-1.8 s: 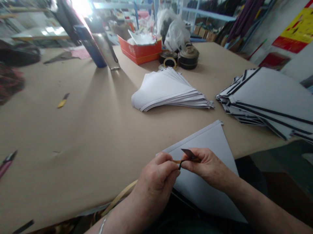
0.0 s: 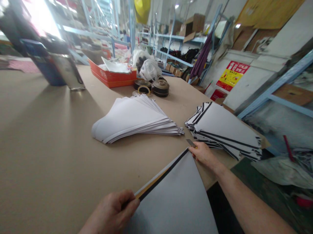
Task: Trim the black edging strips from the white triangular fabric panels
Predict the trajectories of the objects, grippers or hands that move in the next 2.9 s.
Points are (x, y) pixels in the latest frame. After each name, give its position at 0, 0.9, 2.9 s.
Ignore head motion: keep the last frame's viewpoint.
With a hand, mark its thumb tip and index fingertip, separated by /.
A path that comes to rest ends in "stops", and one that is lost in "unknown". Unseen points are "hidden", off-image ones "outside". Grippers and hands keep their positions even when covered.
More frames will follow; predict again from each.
black edging tape with tan backing: (159, 178) (160, 178) outside
left hand: (139, 199)/(133, 217) (139, 199)/(135, 215) outside
right hand: (190, 148)/(191, 152) (189, 148)/(188, 147) (184, 154)/(190, 154)

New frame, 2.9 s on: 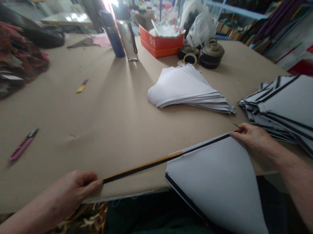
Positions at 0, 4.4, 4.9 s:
black edging tape with tan backing: (156, 163) (124, 176) (117, 181)
yellow-handled cutting blade: (238, 128) (175, 146) (169, 151)
right hand: (230, 132)/(236, 134) (176, 151)/(177, 153) (171, 154)/(172, 156)

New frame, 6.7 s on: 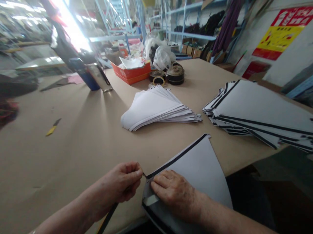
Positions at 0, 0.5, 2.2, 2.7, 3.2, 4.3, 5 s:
black edging tape with tan backing: (145, 176) (146, 135) hidden (134, 131) (134, 162) (140, 171) (139, 170)
yellow-handled cutting blade: (152, 200) (150, 201) hidden (206, 118) (213, 121) (209, 123) (210, 122)
left hand: (148, 169)/(138, 178) (150, 135)/(137, 141) unknown
right hand: (157, 196)/(154, 194) (157, 197)/(155, 194) (166, 169)/(155, 166) (205, 126)/(202, 126) (207, 126)/(208, 129) (207, 129)/(211, 130) (205, 128)/(211, 129)

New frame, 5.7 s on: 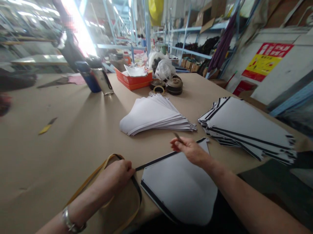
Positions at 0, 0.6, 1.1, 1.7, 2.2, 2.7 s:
black edging tape with tan backing: (135, 174) (135, 175) (135, 176) (138, 177) (144, 194) (120, 178)
yellow-handled cutting blade: (179, 138) (194, 142) (176, 141) (152, 178) (154, 188) (156, 167)
left hand: (132, 170)/(127, 177) (131, 170)/(126, 177) (133, 171)/(129, 178) (134, 172)/(131, 175) (143, 172)/(139, 179) (114, 172)/(113, 181)
right hand: (172, 144)/(169, 146) (186, 133)/(183, 136) (175, 145)/(174, 145) (147, 169)/(144, 159) (148, 172)/(143, 166) (152, 154)/(154, 158)

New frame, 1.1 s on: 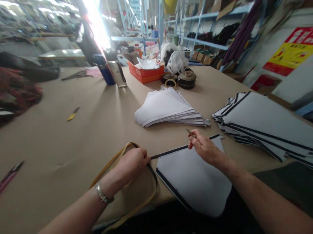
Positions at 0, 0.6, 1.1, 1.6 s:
black edging tape with tan backing: (150, 164) (152, 165) (159, 179) (137, 164)
yellow-handled cutting blade: (190, 134) (166, 167) (167, 176) (170, 157)
left hand: (147, 158)/(144, 164) (148, 160)/(145, 163) (158, 160)/(154, 166) (132, 158)/(131, 165)
right hand: (190, 138)/(188, 138) (161, 158)/(158, 149) (161, 161)/(156, 156) (166, 144)/(169, 148)

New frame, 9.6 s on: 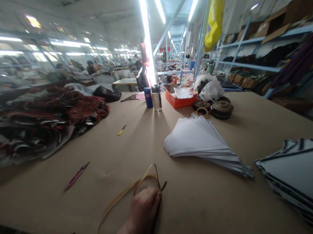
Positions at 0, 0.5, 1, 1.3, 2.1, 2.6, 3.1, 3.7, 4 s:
black edging tape with tan backing: (159, 187) (160, 189) (161, 189) (160, 189) (153, 187) (152, 163) (155, 167) (148, 182) (145, 169)
stack of plain white fabric panels: (198, 142) (198, 142) (198, 142) (198, 142) (198, 142) (199, 139) (198, 140) (195, 156) (192, 158)
left hand: (158, 192)/(156, 200) (158, 193)/(157, 201) (159, 192)/(157, 199) (159, 193)/(157, 200) (150, 183)/(150, 188) (168, 134)/(166, 134) (176, 139)/(173, 140) (164, 158)/(160, 157) (170, 185)/(170, 176)

